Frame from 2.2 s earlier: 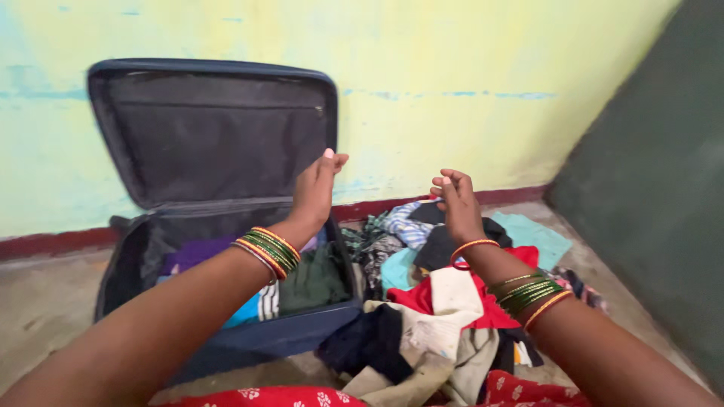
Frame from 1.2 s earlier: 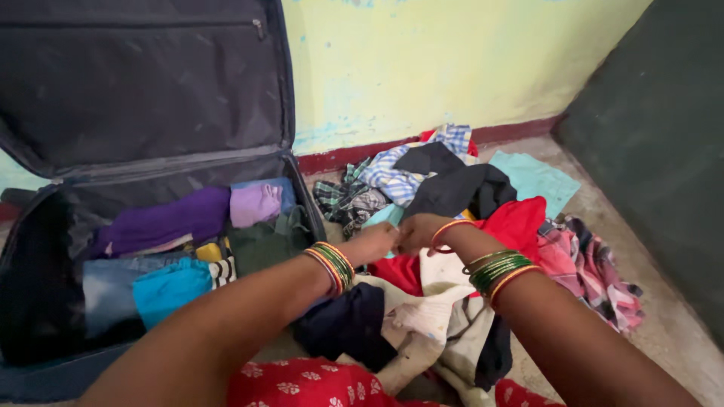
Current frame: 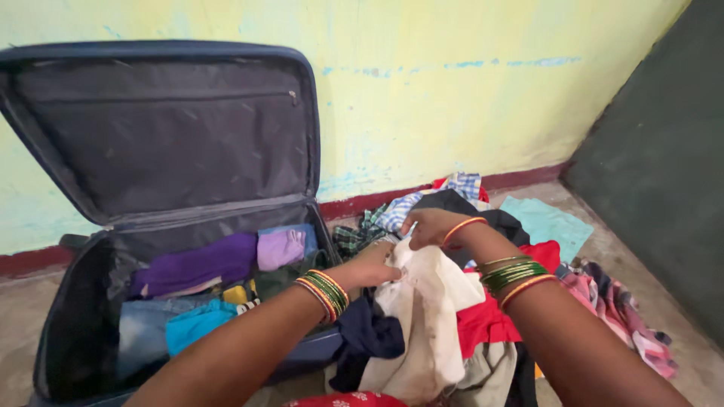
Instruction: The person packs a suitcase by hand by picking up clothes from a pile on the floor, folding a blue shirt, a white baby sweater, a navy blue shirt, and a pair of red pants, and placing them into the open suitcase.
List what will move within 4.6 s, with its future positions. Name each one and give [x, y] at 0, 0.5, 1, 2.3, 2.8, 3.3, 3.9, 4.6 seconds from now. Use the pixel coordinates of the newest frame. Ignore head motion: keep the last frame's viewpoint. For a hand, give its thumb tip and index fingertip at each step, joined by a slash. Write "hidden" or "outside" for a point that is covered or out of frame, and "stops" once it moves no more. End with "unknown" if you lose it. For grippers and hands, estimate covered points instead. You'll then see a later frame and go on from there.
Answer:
white baby sweater: [421, 317] [419, 294] [383, 273] [379, 250] [344, 255] [355, 244] [339, 264] [312, 252]
left hand: [399, 273]/[393, 250] [388, 211]/[378, 199] [382, 151]/[364, 129] [355, 184]/[348, 179] [326, 148]/[322, 137] [331, 154]/[335, 146] [343, 177]/[337, 151] [300, 179]/[307, 162]
right hand: [412, 248]/[405, 235] [430, 196]/[422, 178] [393, 166]/[388, 160] [423, 122]/[421, 138] [402, 156]/[408, 177] [425, 140]/[413, 158] [381, 175]/[367, 134] [390, 185]/[380, 174]

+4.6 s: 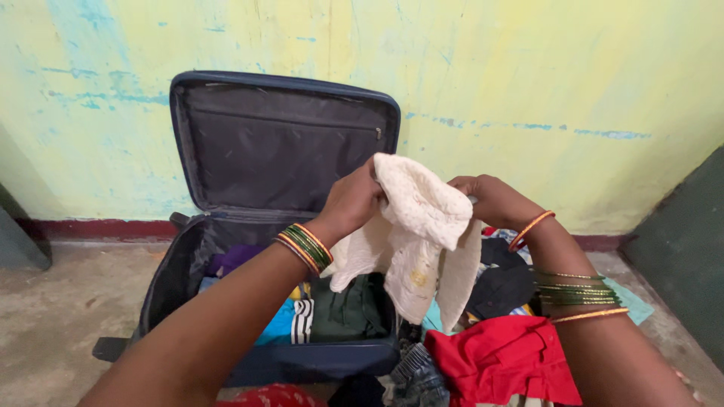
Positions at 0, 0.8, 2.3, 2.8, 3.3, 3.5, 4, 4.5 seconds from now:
white baby sweater: [421, 235] [420, 233] [424, 242] [428, 255] [418, 256] [426, 264] [403, 261] [392, 252]
left hand: [382, 196]/[390, 184] [374, 186]/[377, 195] [407, 209]/[377, 186] [405, 210]/[387, 203] [418, 205]/[401, 204] [425, 204]/[405, 199] [405, 193]/[394, 187] [407, 192]/[389, 185]
right hand: [453, 216]/[446, 205] [474, 193]/[468, 182] [447, 216]/[448, 200] [443, 218]/[454, 200] [432, 204]/[441, 187] [424, 198]/[432, 177] [407, 190]/[414, 185] [412, 196]/[413, 189]

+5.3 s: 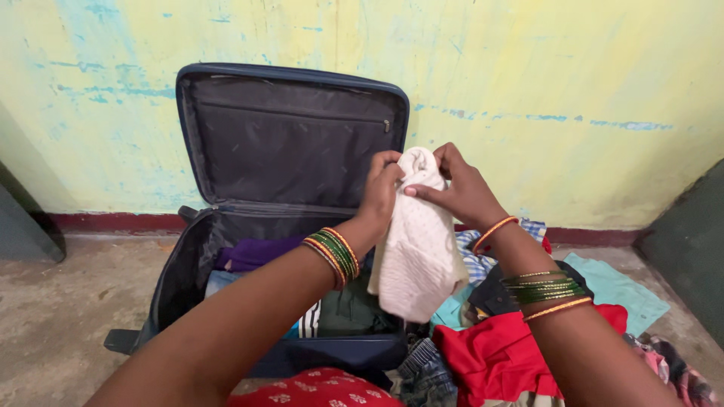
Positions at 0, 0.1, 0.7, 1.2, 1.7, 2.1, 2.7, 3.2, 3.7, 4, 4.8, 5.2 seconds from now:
white baby sweater: [419, 240] [418, 238] [436, 226] [427, 231] [435, 231] [410, 233] [406, 244] [404, 244] [414, 242] [403, 252] [381, 219] [390, 208]
left hand: [399, 172]/[401, 160] [400, 170]/[393, 158] [420, 185]/[414, 180] [423, 168]/[412, 166] [408, 177]/[403, 175] [407, 171]/[405, 166] [417, 178]/[399, 171] [413, 177]/[393, 163] [429, 203]/[403, 181] [423, 209]/[409, 191] [372, 152]/[376, 153] [370, 168]/[353, 165]
right hand: [409, 191]/[436, 167] [410, 185]/[444, 162] [429, 166]/[467, 141] [438, 176]/[443, 168] [438, 173]/[439, 162] [431, 190]/[437, 150] [426, 184]/[430, 175] [414, 187]/[418, 189] [416, 171]/[423, 172] [407, 176]/[408, 183] [391, 223]/[380, 194] [391, 192]/[393, 184]

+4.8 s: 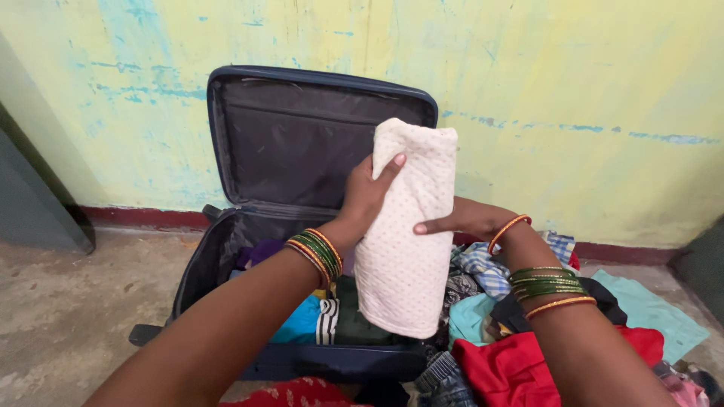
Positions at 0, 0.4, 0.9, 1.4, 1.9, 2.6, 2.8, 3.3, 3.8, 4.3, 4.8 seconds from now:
white baby sweater: [407, 226] [410, 215] [408, 206] [379, 222] [364, 237] [368, 273] stops
left hand: [402, 157]/[404, 159] [399, 174]/[379, 170] [409, 197]/[390, 181] [383, 200]/[365, 191] [377, 228]/[353, 218] [377, 283]/[348, 264] [383, 290]/[361, 248] [378, 335]/[375, 270] [382, 335]/[380, 268] [362, 347]/[384, 276] [363, 335]/[386, 274]
right hand: [418, 231]/[406, 200] [418, 199]/[419, 190] [426, 169]/[426, 181] [388, 216]/[398, 190] [379, 241]/[397, 211] [390, 286]/[408, 242] [386, 296]/[395, 244] [389, 336]/[391, 273] [393, 335]/[391, 270] [406, 352]/[394, 279] [405, 341]/[396, 276]

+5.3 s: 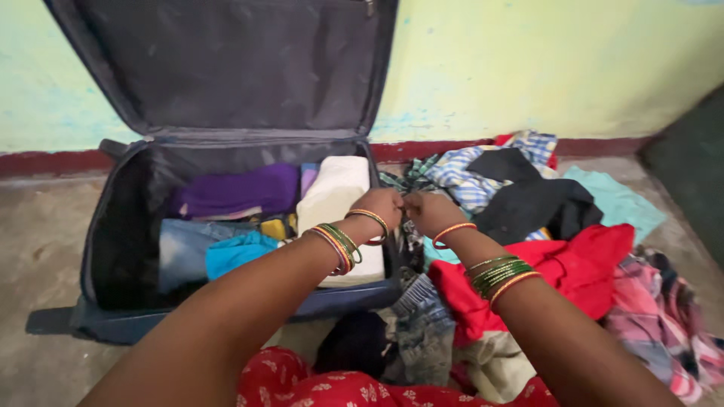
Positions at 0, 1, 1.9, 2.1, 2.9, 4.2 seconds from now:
navy blue shirt: [355, 343] [363, 352] [445, 262] [470, 252] [507, 222] [549, 204]
left hand: [397, 210]/[398, 205] [370, 334]/[380, 335] [478, 145]/[480, 139] [498, 121]/[502, 83] [481, 88]/[477, 71] [484, 71]/[486, 67]
right hand: [409, 210]/[405, 202] [386, 356]/[385, 344] [478, 163]/[479, 143] [503, 130]/[506, 92] [541, 155]/[551, 151] [659, 126]/[649, 117]

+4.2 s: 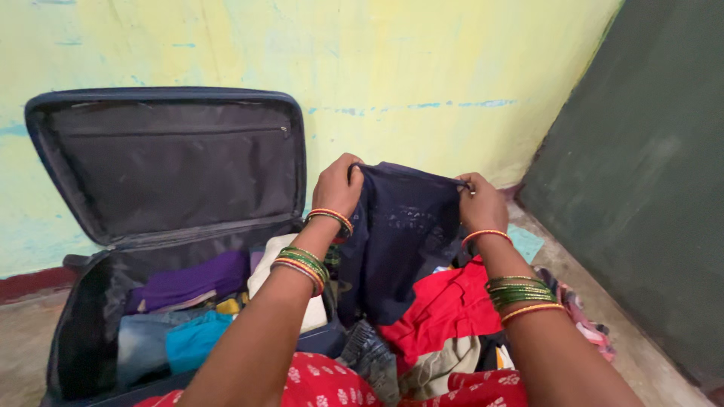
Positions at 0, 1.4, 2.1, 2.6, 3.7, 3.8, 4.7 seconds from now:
navy blue shirt: [398, 237] [402, 248] [387, 240] [378, 251] [376, 239] [374, 237] [381, 241]
left hand: [355, 167]/[358, 165] [341, 165]/[338, 168] [356, 166]/[357, 171] [388, 195]/[384, 172] [342, 176]/[344, 165] [338, 169]/[337, 161] [336, 171]/[329, 168]
right hand: [464, 185]/[460, 180] [435, 189]/[447, 177] [416, 173]/[411, 179] [413, 165]/[398, 163] [407, 172]/[410, 168] [409, 174]/[413, 172] [424, 166]/[427, 169]

